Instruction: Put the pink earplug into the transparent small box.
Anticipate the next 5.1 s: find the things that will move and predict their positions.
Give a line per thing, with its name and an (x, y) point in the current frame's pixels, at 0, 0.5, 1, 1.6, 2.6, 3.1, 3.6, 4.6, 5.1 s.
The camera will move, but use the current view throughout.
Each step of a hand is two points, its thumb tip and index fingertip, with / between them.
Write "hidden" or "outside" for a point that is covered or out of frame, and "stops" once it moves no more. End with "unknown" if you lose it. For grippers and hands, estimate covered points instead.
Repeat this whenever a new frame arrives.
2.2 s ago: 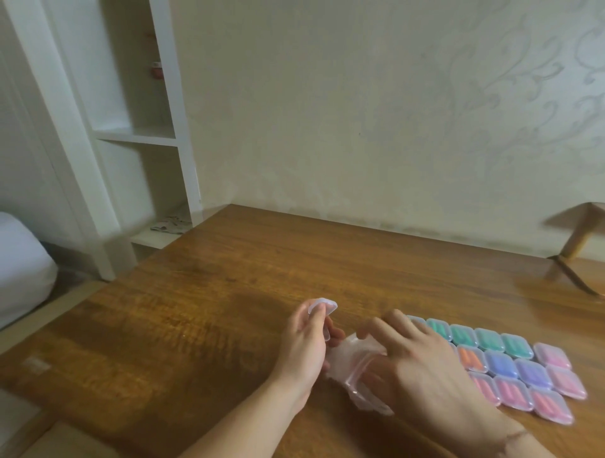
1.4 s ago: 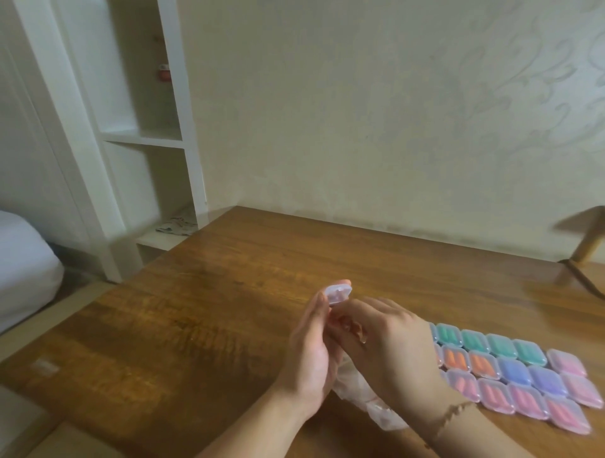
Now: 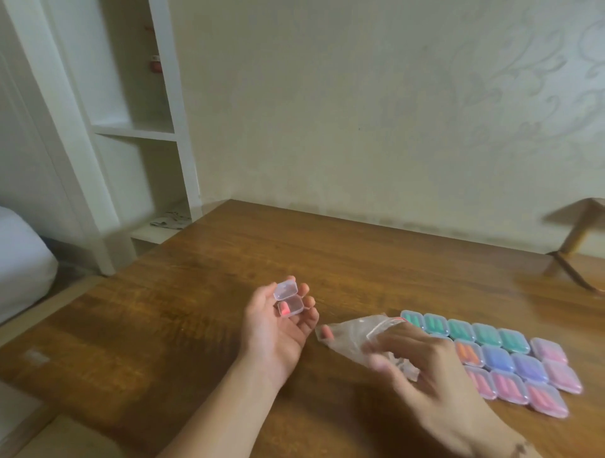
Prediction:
small transparent hinged box: (288, 298) (320, 325) (317, 323) (330, 329) (336, 338) (302, 321) (284, 305) (390, 308) (379, 301)
clear plastic zip bag: (364, 342) (404, 278) (389, 299) (407, 304) (414, 314) (374, 305) (363, 309) (421, 401) (421, 401)
pink foam earplug: (284, 309) (311, 326) (307, 324) (320, 332) (327, 341) (300, 328) (290, 311) (390, 317) (375, 311)
pink foam earplug: (327, 332) (350, 290) (334, 306) (352, 312) (365, 322) (402, 318) (417, 340) (465, 305) (433, 309)
left hand: (282, 282)/(300, 278) (343, 299)/(345, 301) (333, 297)/(339, 305) (349, 309)/(353, 309) (359, 317)/(362, 320) (310, 297)/(318, 303) (281, 293)/(289, 274) (388, 284)/(411, 293) (366, 277)/(395, 281)
right hand: (367, 352)/(363, 361) (415, 311)/(406, 300) (466, 318)/(435, 314) (386, 332)/(386, 348) (365, 367)/(380, 356) (407, 316)/(405, 323) (385, 325)/(388, 333) (470, 310)/(466, 307) (424, 322)/(425, 304)

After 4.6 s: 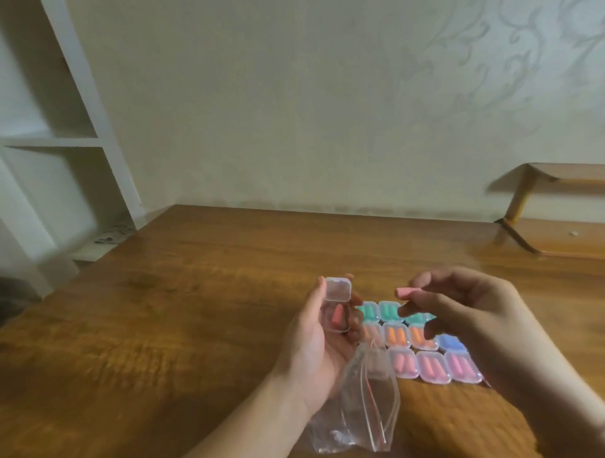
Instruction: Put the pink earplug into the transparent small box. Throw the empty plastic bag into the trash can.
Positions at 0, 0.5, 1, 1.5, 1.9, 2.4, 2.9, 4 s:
small transparent hinged box: (337, 305) (325, 298) (337, 299) (338, 302) (364, 309) (379, 295) (572, 325) hidden
pink foam earplug: (337, 314) (322, 310) (334, 312) (334, 313) hidden hidden hidden hidden
pink foam earplug: (407, 293) (374, 302) (353, 308) (345, 312) hidden hidden hidden hidden
left hand: (331, 280)/(358, 284) (308, 275)/(341, 274) (324, 274)/(357, 276) (328, 274)/(359, 279) (383, 312)/(378, 282) (380, 310)/(376, 273) (574, 339)/(576, 306) (322, 323)/(328, 324)
right hand: (412, 297)/(408, 294) (368, 317)/(365, 299) (346, 313)/(350, 310) (366, 297)/(367, 303) (375, 299)/(378, 279) (389, 289)/(405, 270) (587, 321)/(559, 320) (443, 410)/(436, 362)

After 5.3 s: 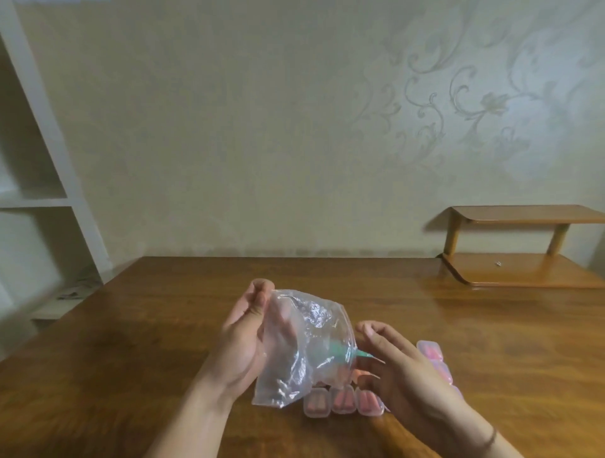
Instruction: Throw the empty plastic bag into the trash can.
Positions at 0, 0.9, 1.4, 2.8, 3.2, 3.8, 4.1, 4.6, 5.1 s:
clear plastic zip bag: (302, 345) (353, 328) (367, 330) (364, 406) (368, 408) (361, 416) (329, 402) (365, 369) outside
left hand: (274, 287)/(274, 300) (343, 353)/(300, 306) (329, 348)/(309, 299) (321, 339)/(325, 347) (332, 344)/(334, 356) (340, 353)/(345, 366) (305, 327)/(309, 342) (328, 357)/(337, 350) (452, 395)/(441, 368)
right hand: (358, 333)/(346, 338) (394, 328)/(405, 321) (404, 309)/(370, 312) (381, 339)/(376, 349) (379, 333)/(384, 337) (345, 365)/(353, 373) (372, 359)/(380, 371) (388, 336)/(378, 339) (554, 441)/(542, 425)

